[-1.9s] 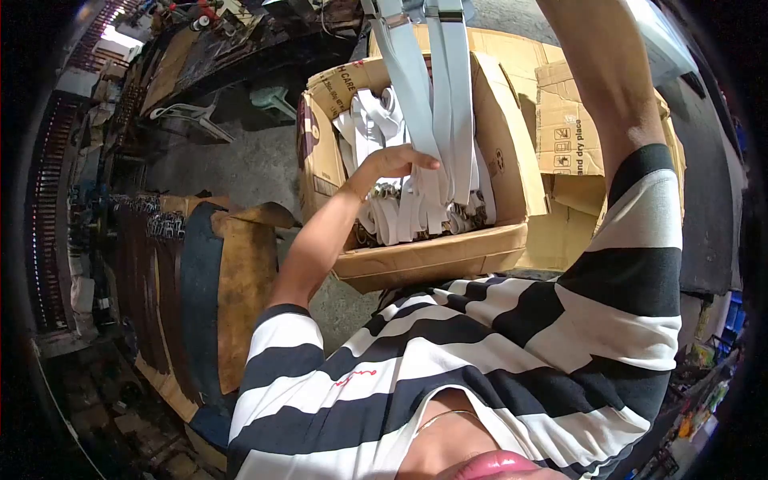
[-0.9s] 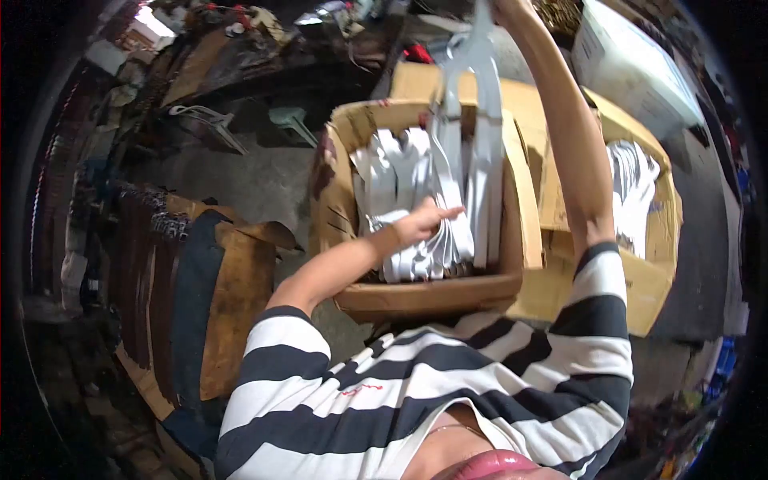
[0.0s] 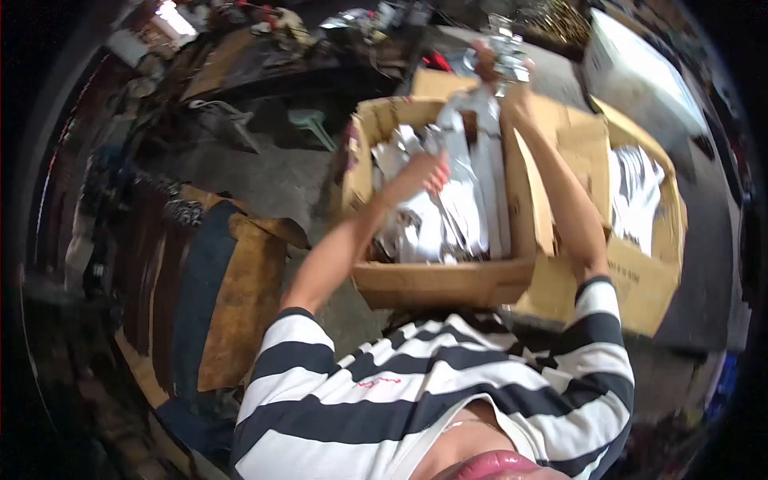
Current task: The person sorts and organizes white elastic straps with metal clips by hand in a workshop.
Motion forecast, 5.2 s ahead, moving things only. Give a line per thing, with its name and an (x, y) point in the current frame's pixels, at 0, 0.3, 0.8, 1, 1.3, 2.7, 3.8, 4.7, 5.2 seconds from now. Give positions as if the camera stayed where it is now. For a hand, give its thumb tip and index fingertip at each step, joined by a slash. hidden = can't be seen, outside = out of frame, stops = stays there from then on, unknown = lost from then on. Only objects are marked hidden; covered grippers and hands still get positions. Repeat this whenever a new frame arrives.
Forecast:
bunch of white suspenders with metal clips: (470, 150) (468, 169) (475, 174) (474, 177) (477, 182) hidden hidden hidden hidden
left hand: (442, 160)/(446, 180) (454, 129)/(476, 147) (473, 178)/(474, 187) (472, 188)/(464, 193) (501, 157)/(489, 131) (522, 476)/(525, 474) outside outside outside
right hand: (478, 56)/(476, 50) (457, 163)/(455, 151) (474, 222)/(455, 202) (492, 244)/(476, 217) (525, 291)/(529, 270) outside outside (316, 474)/(314, 470) outside/(305, 479)

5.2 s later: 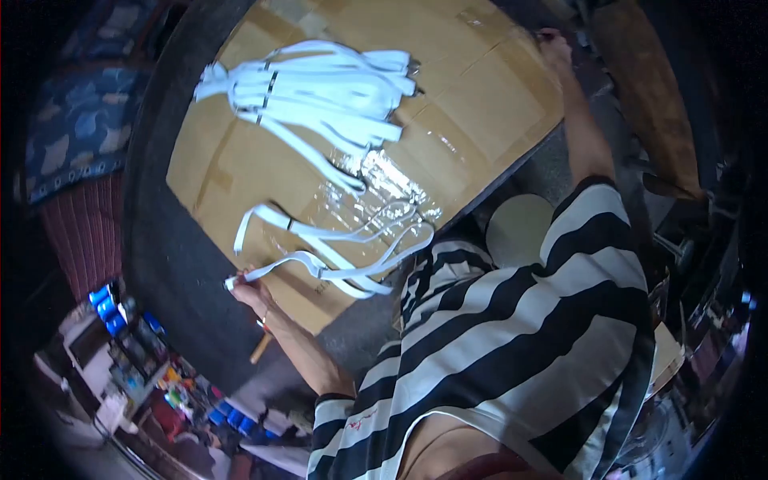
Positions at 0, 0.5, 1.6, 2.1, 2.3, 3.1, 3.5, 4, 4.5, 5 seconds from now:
single white Y-shaped suspender strap: (314, 265) (322, 320) (272, 342) (283, 266) (263, 245) (321, 415) (432, 479) (510, 463) (476, 468) (455, 461)
small wooden-handled tool: (542, 38) (553, 75) (398, 158) (430, 150) (433, 149) (307, 403) outside outside outside outside
left hand: (232, 278)/(235, 273) (240, 330)/(246, 317) (182, 351)/(182, 341) (274, 276)/(275, 278) (256, 245)/(259, 254) (322, 439)/(315, 444) outside (500, 479)/outside (489, 472)/(489, 478) (464, 473)/(464, 478)
right hand: (534, 33)/(541, 30) (515, 36)/(526, 42) (392, 163)/(382, 156) (423, 155)/(414, 148) (425, 151)/(418, 143) (318, 405)/(300, 403) outside outside outside outside

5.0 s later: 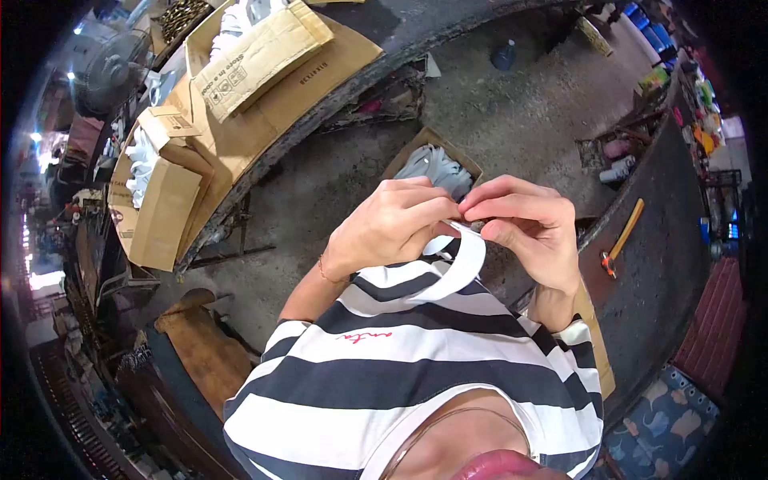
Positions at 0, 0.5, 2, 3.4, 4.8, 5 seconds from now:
single white Y-shaped suspender strap: (466, 258) (457, 280) (466, 278) (484, 301) (488, 293) (492, 290)
small wooden-handled tool: (479, 224) (462, 250) (495, 258) (498, 282) hidden hidden
left hand: (448, 231)/(449, 216) (435, 247)/(431, 242) (446, 256)/(457, 244) (461, 282)/(467, 271) (480, 273)/(473, 267) (479, 268)/(471, 263)
right hand: (479, 232)/(469, 212) (458, 253)/(460, 240) (487, 272)/(487, 245) (490, 286)/(491, 274) (491, 267)/(496, 260) (493, 262)/(494, 253)

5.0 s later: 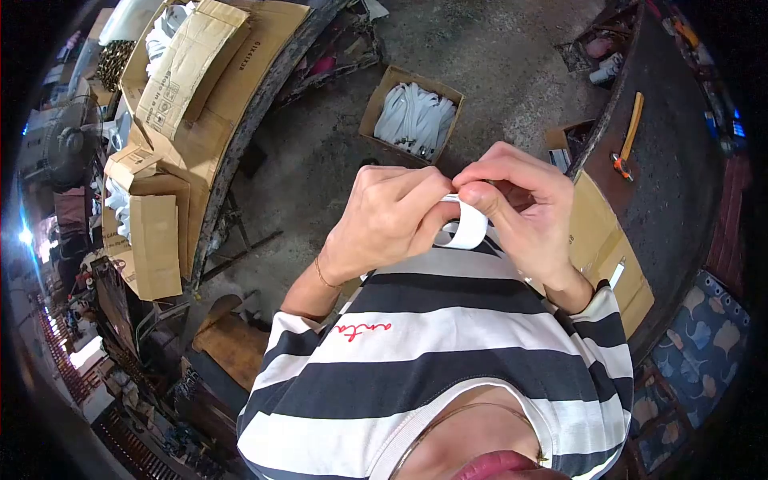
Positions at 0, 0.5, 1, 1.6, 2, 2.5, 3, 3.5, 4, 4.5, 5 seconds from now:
single white Y-shaped suspender strap: (470, 224) (461, 258) (467, 253) (461, 257) (483, 253) (473, 266) (491, 251) (468, 249) (479, 268) (477, 266) (485, 250)
small wooden-handled tool: hidden hidden (477, 214) (490, 242) (488, 226) (492, 224) (496, 222) hidden hidden hidden hidden
left hand: (450, 199)/(435, 196) (451, 237)/(439, 223) (453, 237)/(447, 219) (447, 239)/(452, 219) (461, 231)/(461, 216) (471, 251)/(468, 228) (472, 229)/(469, 215) (473, 225)/(472, 209) (471, 245)/(467, 228) (468, 241)/(462, 229) (466, 227)/(462, 216)
right hand: (460, 189)/(459, 175) (469, 234)/(470, 220) (468, 213)/(468, 197) (492, 248)/(486, 231) (483, 220)/(488, 211) (500, 259)/(498, 246) (496, 226)/(496, 218) (508, 246)/(506, 239) (499, 257)/(502, 245) (493, 248)/(495, 243) (505, 218)/(495, 214)

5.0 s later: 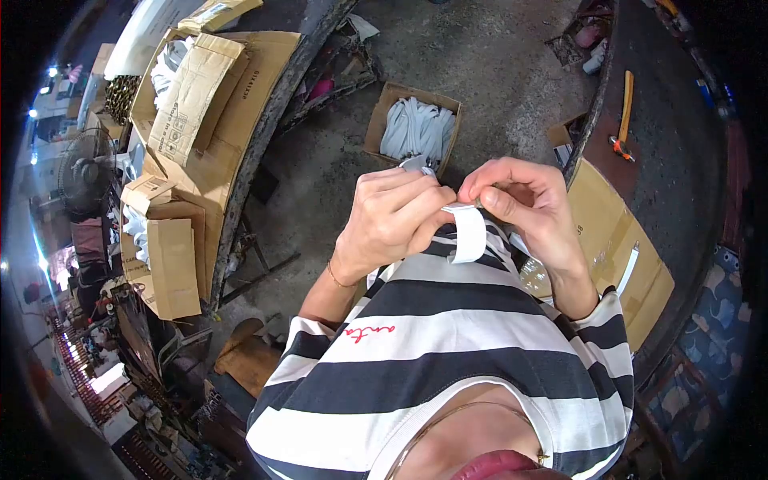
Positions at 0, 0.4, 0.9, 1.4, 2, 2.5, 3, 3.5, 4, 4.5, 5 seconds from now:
single white Y-shaped suspender strap: (469, 232) (465, 213) (456, 207) (449, 215) (443, 201) (452, 197) (446, 198) (365, 156) (292, 156) (246, 178) (255, 193)
left hand: (449, 212)/(441, 200) (445, 203)/(440, 193) (430, 191)/(436, 178) (425, 184)/(437, 173) (429, 176)/(431, 167) (433, 173)/(425, 163) (409, 175)/(413, 163) (348, 140)/(346, 132) (305, 136)/(296, 124) (267, 157)/(263, 147) (260, 179)/(259, 165)
right hand: (480, 194)/(471, 193) (460, 182)/(460, 182) (459, 181)/(451, 176) (459, 183)/(459, 175) (456, 175)/(452, 166) (459, 158)/(449, 156) (429, 143)/(426, 158) (357, 118)/(360, 123) (293, 127)/(295, 124) (254, 175)/(249, 158) (249, 171)/(251, 154)

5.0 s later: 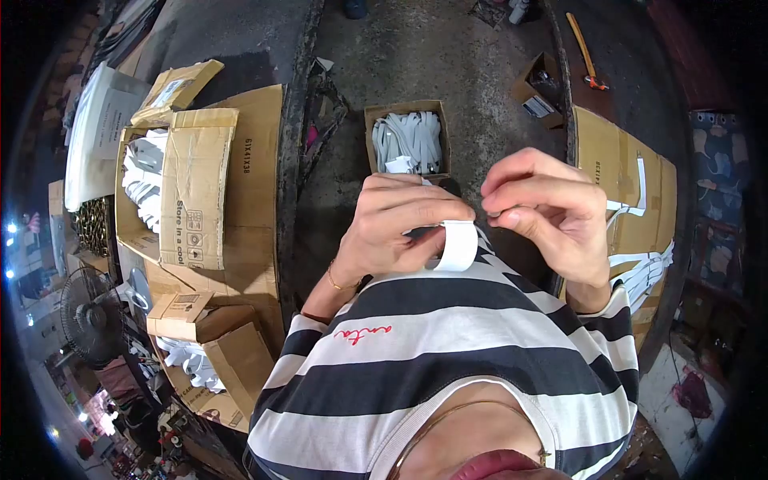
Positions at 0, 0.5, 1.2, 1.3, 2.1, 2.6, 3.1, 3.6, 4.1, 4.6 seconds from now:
single white Y-shaped suspender strap: (458, 245) (448, 257) (425, 253) (423, 254) (411, 262) (415, 256) (410, 250) (409, 247) (446, 247) (558, 213)
small wooden-handled tool: (494, 217) (476, 223) (452, 232) (448, 233) (444, 225) (441, 220) (447, 237) (447, 223) (486, 222) (591, 207)
left hand: (441, 230)/(466, 211) (434, 240)/(445, 227) (424, 238)/(430, 228) (420, 235)/(426, 225) (414, 242)/(424, 238) (412, 243)/(412, 229) (408, 233)/(417, 224) (415, 233)/(423, 227) (446, 245)/(457, 229) (545, 206)/(583, 183)
right hand: (499, 217)/(490, 199) (480, 245)/(476, 231) (461, 244)/(455, 228) (456, 241)/(454, 225) (445, 257)/(447, 236) (423, 234)/(426, 217) (450, 242)/(449, 229) (455, 253)/(457, 236) (496, 247)/(498, 236) (589, 214)/(591, 194)

